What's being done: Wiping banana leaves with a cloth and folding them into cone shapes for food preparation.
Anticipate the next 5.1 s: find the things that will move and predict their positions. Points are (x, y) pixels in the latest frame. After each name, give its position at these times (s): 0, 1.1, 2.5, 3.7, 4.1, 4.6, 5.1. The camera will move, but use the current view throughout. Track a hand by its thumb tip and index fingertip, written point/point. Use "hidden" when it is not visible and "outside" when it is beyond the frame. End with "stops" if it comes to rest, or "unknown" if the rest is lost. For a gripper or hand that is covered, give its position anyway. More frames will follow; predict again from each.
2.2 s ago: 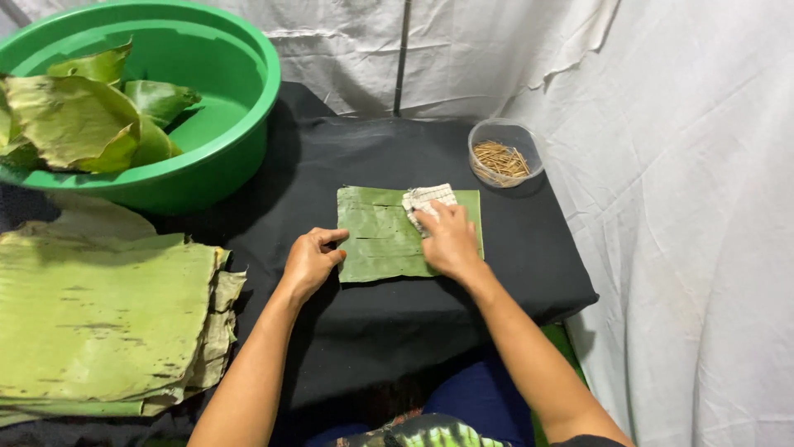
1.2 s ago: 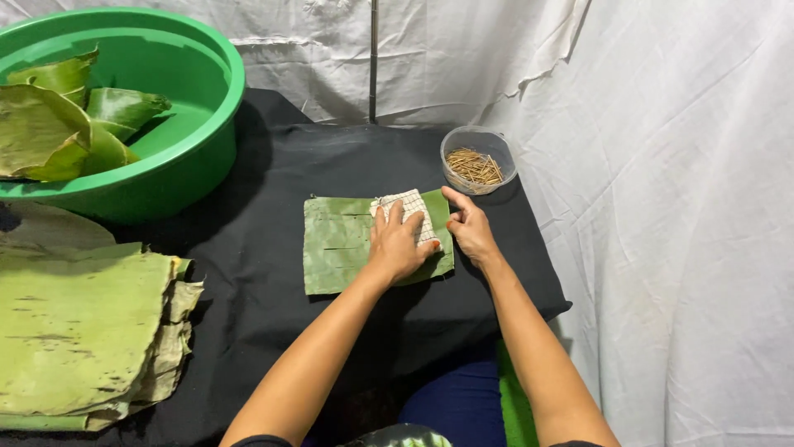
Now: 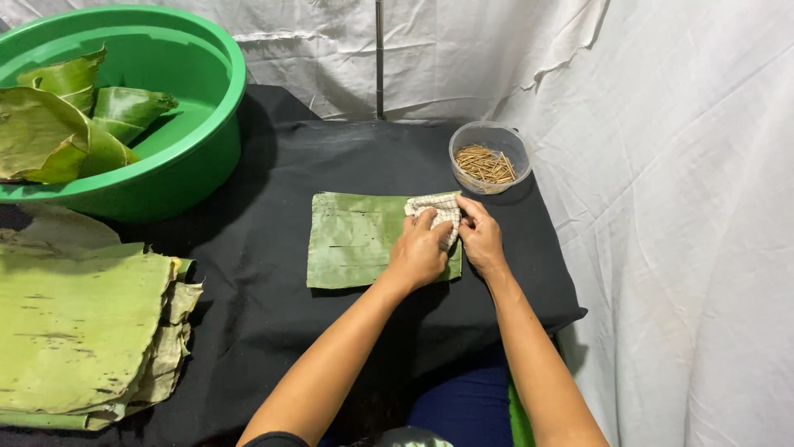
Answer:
white checked cloth: (434, 219) (384, 216) (420, 213) (387, 244) (373, 228) (385, 247) (384, 219)
left hand: (438, 254)/(450, 227) (385, 239)/(394, 232) (415, 238)/(431, 226) (382, 277)/(399, 263) (371, 258)/(385, 243) (382, 278)/(397, 262) (384, 248)/(397, 229)

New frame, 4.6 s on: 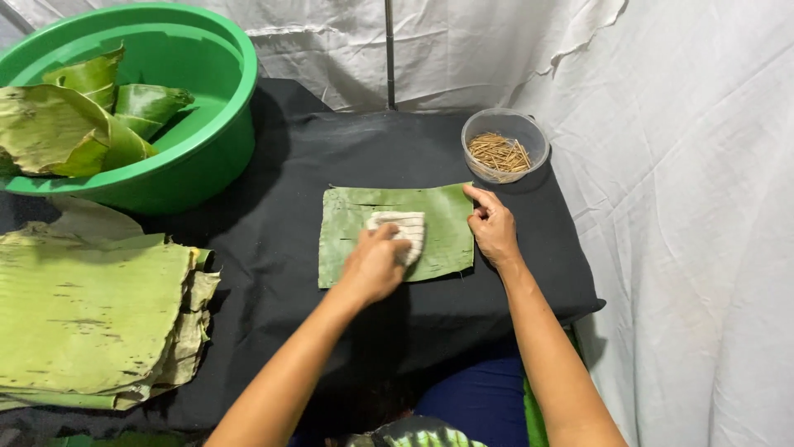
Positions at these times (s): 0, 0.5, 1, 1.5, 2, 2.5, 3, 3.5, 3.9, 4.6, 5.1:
white checked cloth: (397, 236) (397, 208) (338, 206) (416, 207) (368, 199) (416, 205) (404, 207) (381, 210) (387, 224) (377, 225) (358, 219)
left hand: (394, 267)/(409, 250) (396, 237)/(409, 218) (336, 232)/(349, 217) (413, 234)/(424, 223) (372, 225)/(382, 212) (418, 233)/(426, 220) (402, 237)/(414, 219) (385, 239)/(394, 220) (401, 255)/(402, 222) (328, 229)/(318, 203) (328, 233)/(334, 211)
right hand: (472, 220)/(464, 187) (474, 221)/(466, 186) (470, 222)/(462, 188) (473, 221)/(465, 186) (473, 221)/(465, 187) (473, 221)/(463, 188) (469, 222)/(461, 189) (471, 222)/(462, 189) (470, 221)/(462, 188) (464, 220)/(456, 191) (339, 242)/(346, 206)

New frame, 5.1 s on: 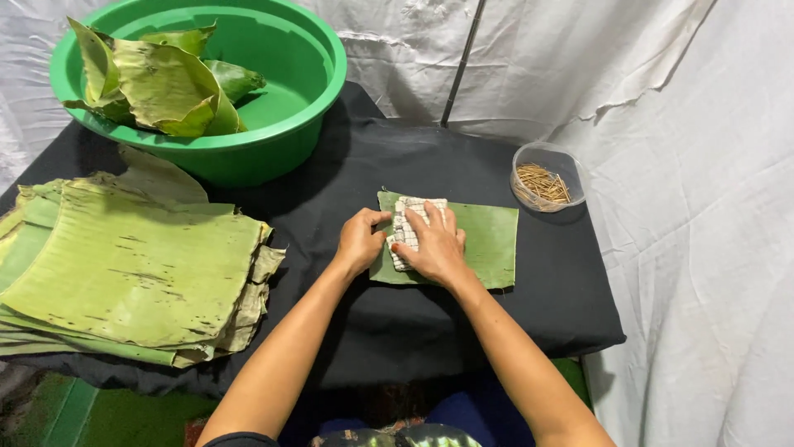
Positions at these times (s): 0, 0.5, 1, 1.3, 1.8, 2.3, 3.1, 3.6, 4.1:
white checked cloth: (418, 227) (486, 223) (425, 248) (494, 231) (512, 223) (565, 253) (565, 253) (548, 241) (429, 197)
left hand: (383, 236)/(391, 216) (382, 235)/(392, 215) (380, 237)/(390, 215) (381, 237)/(394, 214) (380, 240)/(393, 216) (374, 231)/(366, 201) (370, 235)/(385, 228) (363, 261)/(373, 259) (372, 262)/(370, 266)
right hand: (398, 247)/(407, 213) (480, 249)/(468, 223) (436, 279)/(411, 257) (500, 257)/(480, 231) (513, 246)/(496, 223) (511, 236)/(513, 215) (539, 264)/(521, 250) (540, 255)/(546, 230) (451, 219)/(432, 190)

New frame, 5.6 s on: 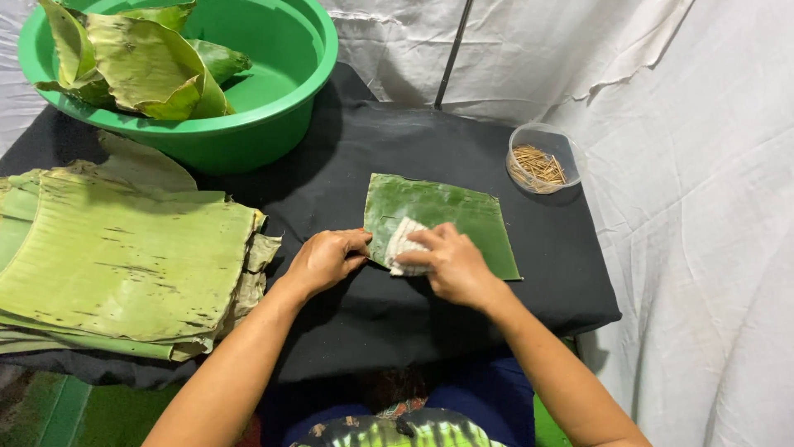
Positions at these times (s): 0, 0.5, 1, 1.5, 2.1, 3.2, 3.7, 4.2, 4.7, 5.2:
white checked cloth: (411, 246) (500, 255) (390, 191) (442, 194) (485, 192) (423, 198) (444, 197) (434, 211) (443, 245) (430, 215)
right hand: (435, 265)/(403, 262) (528, 276)/(495, 270) (410, 211)/(377, 198) (456, 217)/(429, 202) (499, 219)/(474, 196) (446, 221)/(417, 206) (460, 219)/(435, 205) (457, 233)/(425, 222) (468, 268)/(434, 261) (457, 236)/(425, 229)

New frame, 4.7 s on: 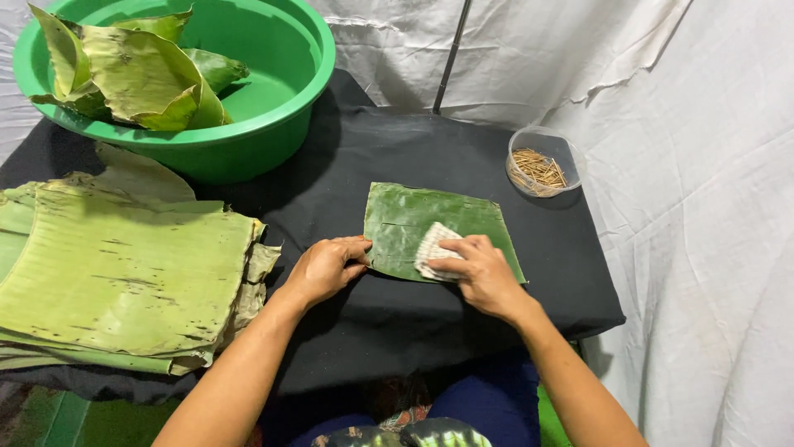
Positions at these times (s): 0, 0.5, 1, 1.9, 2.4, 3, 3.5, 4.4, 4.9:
white checked cloth: (440, 251) (427, 221) (436, 228) (468, 210) (471, 220) (463, 227) (463, 227) (440, 218) (467, 243)
left hand: (360, 271)/(363, 268) (359, 272)/(362, 270) (359, 272)/(362, 270) (359, 274)/(363, 272) (361, 274)/(364, 272) (363, 276)/(367, 273) (424, 252)/(437, 234) (451, 254)/(459, 228) (476, 280)/(481, 253)
right hand: (466, 273)/(432, 267) (454, 241)/(423, 235) (457, 244)/(431, 241) (473, 222)/(464, 199) (502, 224)/(500, 209) (498, 224)/(504, 201) (509, 235)/(508, 213) stops

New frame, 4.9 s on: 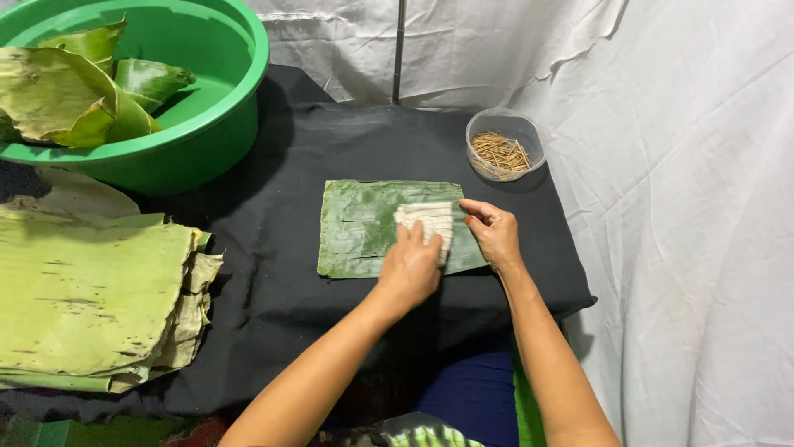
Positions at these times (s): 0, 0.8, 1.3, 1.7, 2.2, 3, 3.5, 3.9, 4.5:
white checked cloth: (426, 230) (397, 208) (412, 196) (388, 201) (426, 215) (436, 247) (346, 235) (429, 209) (384, 205)
left hand: (430, 268)/(434, 241) (399, 241)/(404, 222) (412, 231)/(422, 203) (392, 233)/(394, 218) (427, 248)/(431, 228) (433, 290)/(446, 261) (358, 271)/(357, 244) (420, 243)/(432, 222) (392, 244)/(396, 214)

